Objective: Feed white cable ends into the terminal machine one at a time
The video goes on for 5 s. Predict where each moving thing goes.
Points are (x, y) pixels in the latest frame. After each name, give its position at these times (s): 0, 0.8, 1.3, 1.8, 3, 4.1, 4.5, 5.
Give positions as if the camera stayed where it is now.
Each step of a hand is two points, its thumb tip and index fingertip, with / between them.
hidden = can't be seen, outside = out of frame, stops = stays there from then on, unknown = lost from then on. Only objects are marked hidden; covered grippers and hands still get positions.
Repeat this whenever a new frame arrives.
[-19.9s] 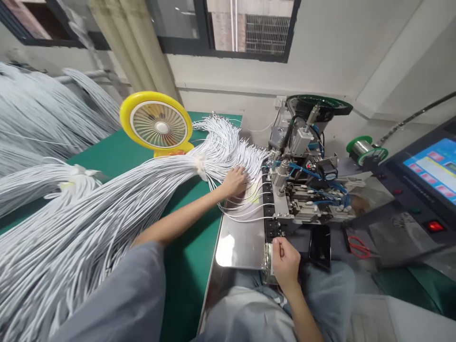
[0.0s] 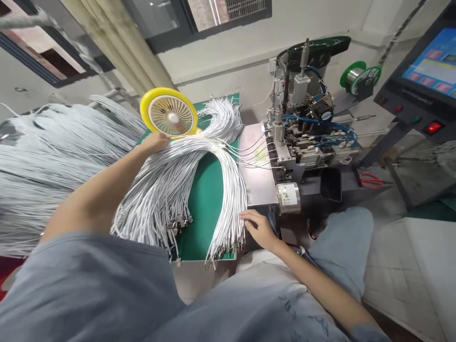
large bundle of white cables: (162, 166) (196, 134) stops
small bundle of white cables: (232, 195) (235, 168) stops
single white cable: hidden (257, 166) (264, 152) (260, 162) (259, 159) (262, 170) stops
left hand: (180, 135)/(177, 132) (302, 170)/(306, 171) (288, 161)/(291, 165) (286, 163)/(291, 167) (287, 163)/(288, 170) (280, 173)/(282, 177) (277, 174)/(289, 174) (278, 173)/(288, 173)
right hand: (247, 220)/(239, 221) (288, 184)/(286, 187) (293, 161)/(293, 162) (290, 162)/(288, 165) (290, 160)/(288, 164) (293, 169)/(293, 173) stops

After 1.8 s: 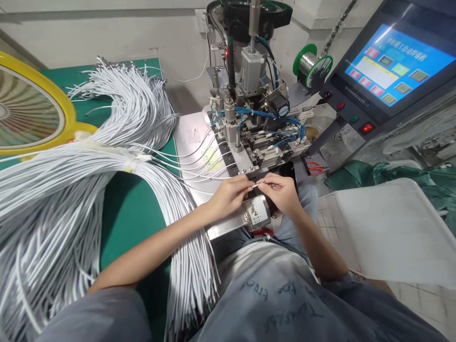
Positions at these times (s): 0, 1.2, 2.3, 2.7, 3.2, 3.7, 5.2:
single white cable: (219, 195) (217, 194) (221, 193) (219, 194) (218, 195) (217, 196) (217, 173)
left hand: (253, 187)/(259, 190) (256, 190)/(258, 195) (244, 191)/(246, 194) (241, 192)/(253, 188) (242, 192)/(253, 187) (236, 195)/(237, 198) (258, 193)/(262, 196)
right hand: (258, 185)/(255, 187) (258, 186)/(255, 189) (257, 183)/(257, 185) (256, 184)/(257, 187) (255, 183)/(256, 185) (254, 183)/(258, 189) (266, 190)/(261, 190)

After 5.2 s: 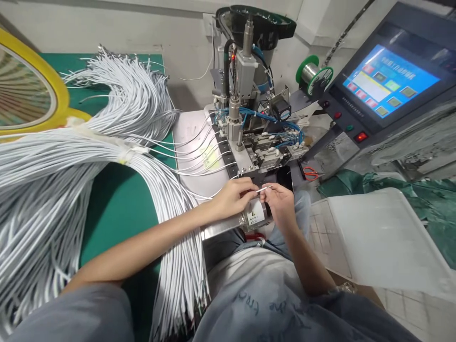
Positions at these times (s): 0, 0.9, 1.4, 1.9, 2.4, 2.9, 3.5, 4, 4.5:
single white cable: (217, 196) (217, 195) (216, 194) (215, 195) (220, 190) (221, 189) (221, 188) stops
left hand: (258, 191)/(261, 195) (257, 191)/(262, 195) (258, 192)/(261, 195) (252, 190)/(258, 193) (244, 191)/(245, 196) (242, 191)/(250, 191) (241, 192)/(248, 190) (241, 193)/(248, 189) (232, 193)/(233, 198)
right hand: (265, 189)/(260, 189) (261, 188)/(256, 188) (261, 187)/(257, 189) (261, 188)/(258, 190) (258, 184)/(255, 184) (255, 184)/(255, 186) (254, 185)/(255, 188) (251, 184)/(254, 187) (262, 179)/(264, 186)

